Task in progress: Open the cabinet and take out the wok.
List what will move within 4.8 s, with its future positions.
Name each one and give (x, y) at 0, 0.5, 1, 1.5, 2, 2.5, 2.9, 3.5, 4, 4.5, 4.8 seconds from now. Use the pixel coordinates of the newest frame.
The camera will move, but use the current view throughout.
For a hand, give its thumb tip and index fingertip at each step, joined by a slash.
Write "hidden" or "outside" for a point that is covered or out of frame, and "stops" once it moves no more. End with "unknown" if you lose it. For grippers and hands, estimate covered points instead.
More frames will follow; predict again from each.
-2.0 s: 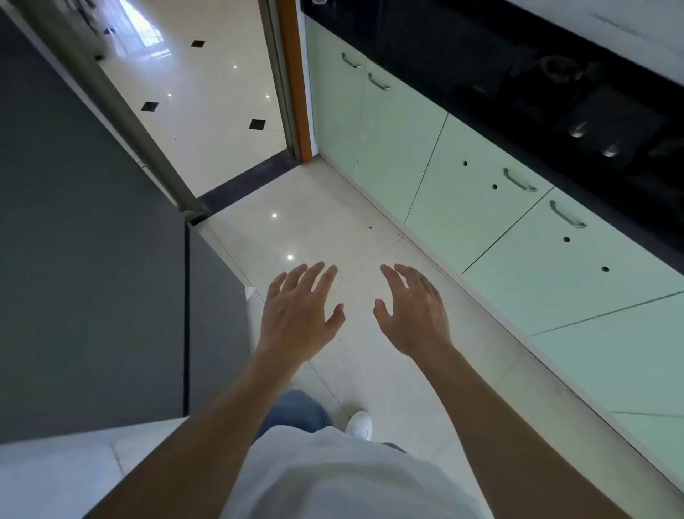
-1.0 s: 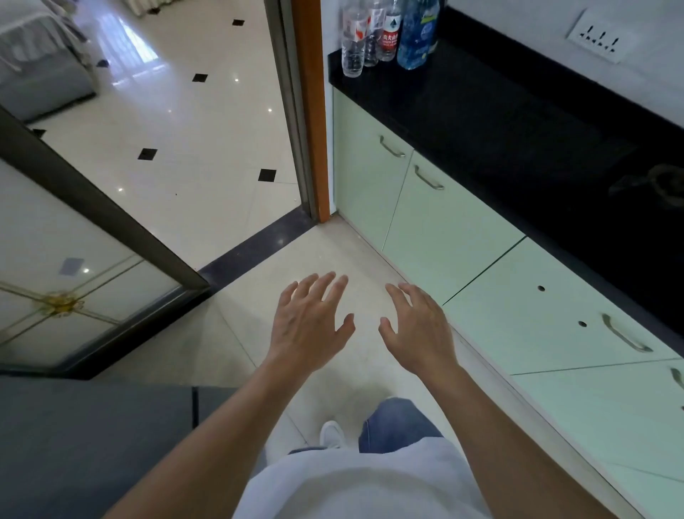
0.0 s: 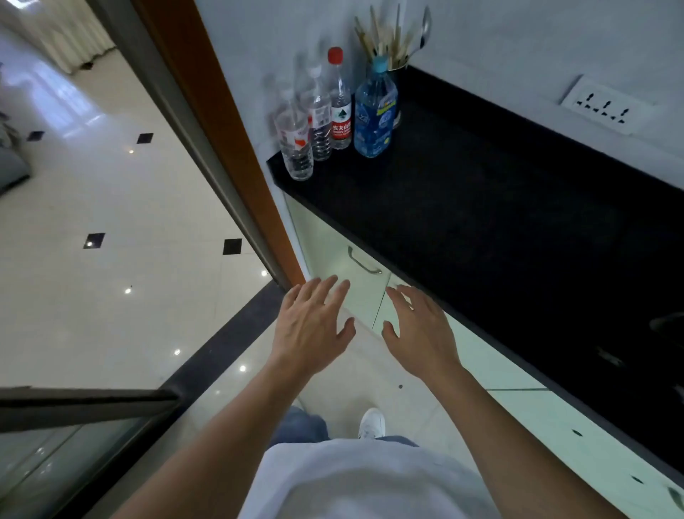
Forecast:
pale green cabinet door: (337, 260) (337, 260) (337, 260) (347, 270) (324, 265) (292, 265) (279, 269) (273, 264) (265, 265) stops
pale green cabinet door: (472, 355) (472, 355) (472, 355) (455, 352) (454, 361) (453, 389) (458, 422) (474, 436) (481, 475) stops
left hand: (355, 319)/(346, 280) (347, 279)/(355, 256) (352, 271)/(361, 253) (368, 285)/(373, 267) (331, 309)/(329, 297) (275, 329)/(275, 307) (237, 317)/(250, 277) (266, 326)/(279, 299) (275, 316)/(283, 292) (380, 310)/(394, 291) (412, 307)/(431, 283)
right hand: (386, 323)/(393, 290) (401, 295)/(419, 269) (383, 320)/(402, 301) (386, 307)/(408, 298) (372, 343)/(390, 331) (372, 411)/(384, 392) (378, 454)/(415, 460) (367, 433)/(398, 416) (383, 429)/(413, 416) (410, 329)/(432, 317) (431, 299)/(453, 286)

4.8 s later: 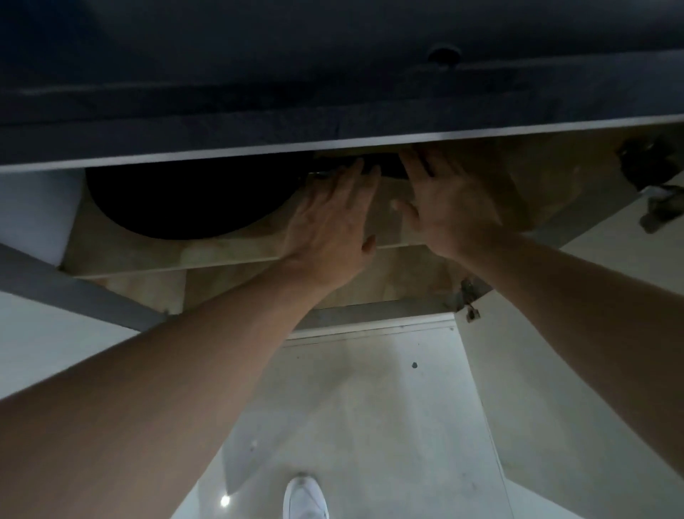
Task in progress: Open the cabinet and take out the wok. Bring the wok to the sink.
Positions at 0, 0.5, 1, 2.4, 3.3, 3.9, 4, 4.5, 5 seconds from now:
black wok with long handle: (198, 193) (219, 185) (262, 200) (280, 281) hidden hidden hidden hidden hidden
left hand: (373, 244)/(370, 174) (377, 256)/(358, 203) (344, 283)/(353, 289) (356, 509)/(364, 483) unknown
right hand: (393, 202)/(407, 149) (377, 258)/(388, 229) (346, 372)/(367, 340) outside unknown

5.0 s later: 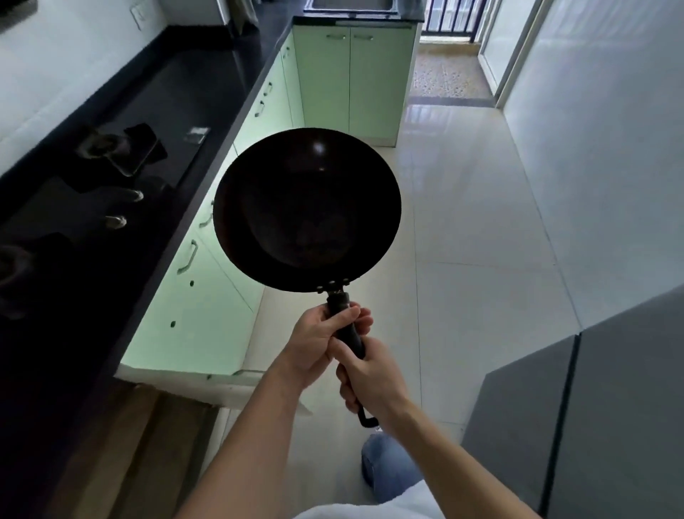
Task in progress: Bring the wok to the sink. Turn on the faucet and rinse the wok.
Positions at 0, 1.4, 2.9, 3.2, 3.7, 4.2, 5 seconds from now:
black wok with long handle: (308, 210) (355, 32) outside outside outside outside outside
left hand: (356, 311)/(362, 308) (375, 82)/(377, 88) (368, 7)/(369, 14) outside/(358, 2) outside/(359, 0) outside outside/(363, 4)
right hand: (333, 344)/(336, 364) (360, 89)/(361, 100) (360, 10)/(363, 15) outside/(352, 1) outside outside (354, 5)/(353, 5)

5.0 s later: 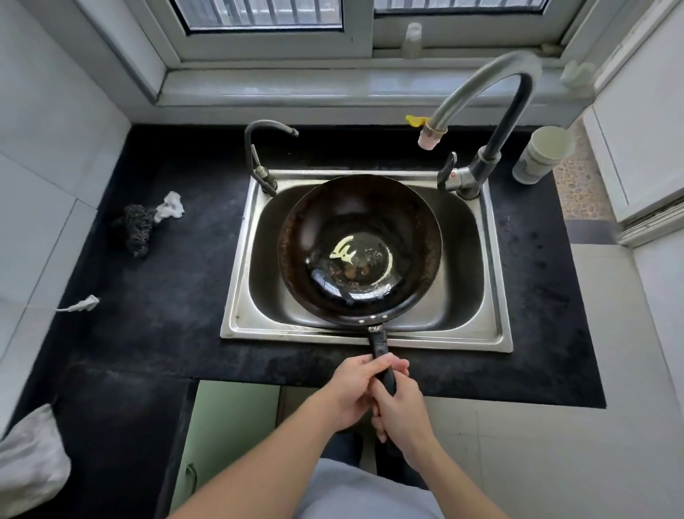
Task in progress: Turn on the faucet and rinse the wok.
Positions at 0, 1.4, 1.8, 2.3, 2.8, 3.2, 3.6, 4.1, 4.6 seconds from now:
left hand: (392, 358)/(406, 369) (380, 354)/(383, 364) (380, 355)/(381, 360) (380, 355)/(381, 360) (379, 355)/(383, 356) (379, 354)/(383, 355) (375, 348)/(386, 361) (383, 356)/(390, 362) (383, 358)/(392, 365)
right hand: (374, 382)/(370, 396) (442, 199)/(455, 159) (454, 202)/(453, 157) (453, 201)/(449, 159) (450, 203)/(447, 160) (448, 203)/(446, 160) (450, 230)/(453, 188) (403, 347)/(410, 344) (354, 389)/(353, 393)

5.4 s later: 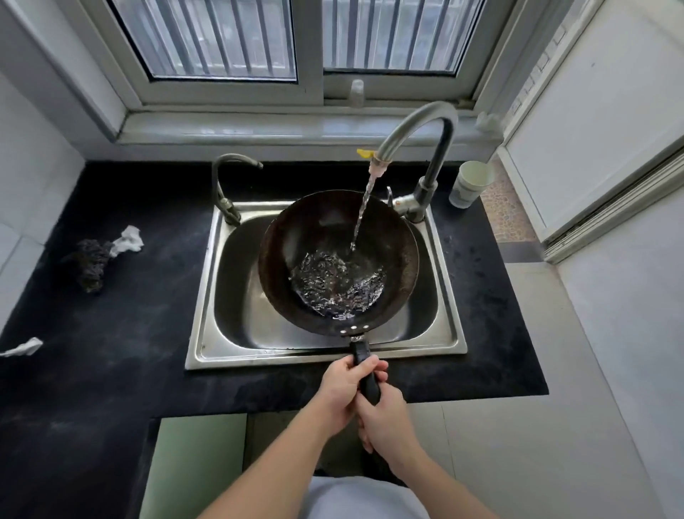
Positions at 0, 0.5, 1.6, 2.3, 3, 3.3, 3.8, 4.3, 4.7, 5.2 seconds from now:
black wok with long handle: (339, 263) (322, 279) (324, 275) (330, 280) (351, 284) (351, 281) (315, 286) (303, 255) (309, 263) (300, 258)
left hand: (376, 361)/(384, 369) (369, 381)/(370, 379) (377, 365)/(377, 367) (380, 371)/(382, 375) (398, 372)/(398, 375) (404, 362)/(406, 370) (373, 368)/(375, 373) (371, 347)/(370, 349) (371, 356)/(370, 358) (367, 349)/(367, 353)
right hand: (354, 393)/(353, 403) (344, 414)/(345, 423) (355, 395)/(357, 401) (358, 402)/(360, 408) (376, 404)/(381, 415) (384, 395)/(391, 406) (356, 405)/(359, 413) (355, 384)/(356, 388) (355, 396)/(356, 399) (355, 392)/(360, 394)

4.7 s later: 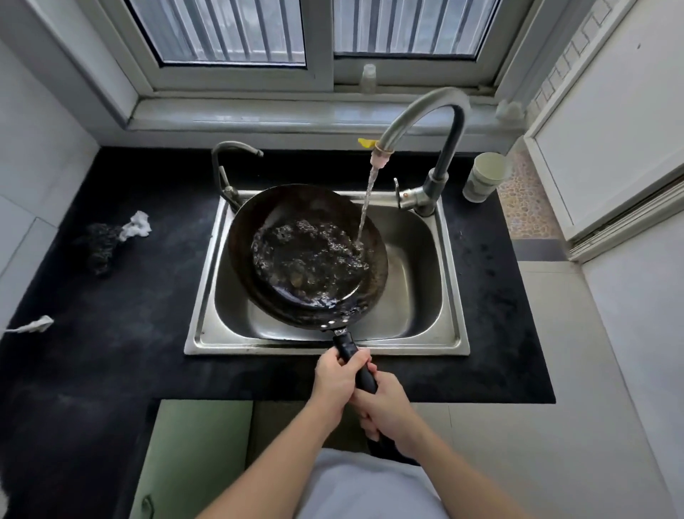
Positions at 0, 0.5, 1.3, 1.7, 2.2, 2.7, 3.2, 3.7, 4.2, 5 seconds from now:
black wok with long handle: (307, 257) (297, 251) (296, 261) (325, 272) (340, 268) (329, 266) (328, 267) (311, 269) (303, 278) (308, 272)
left hand: (366, 354)/(365, 357) (362, 347)/(362, 351) (349, 356)/(348, 361) (372, 365)/(373, 367) (403, 360)/(402, 361) (395, 351)/(397, 353) (393, 354)/(395, 355) (379, 349)/(382, 354) (351, 362)/(353, 368) (363, 370)/(360, 366)
right hand: (346, 394)/(347, 398) (346, 390)/(351, 393) (327, 396)/(329, 401) (349, 397)/(354, 402) (381, 387)/(387, 382) (378, 385)/(385, 393) (373, 387)/(380, 394) (359, 386)/(364, 392) (328, 405)/(333, 406) (350, 397)/(355, 393)

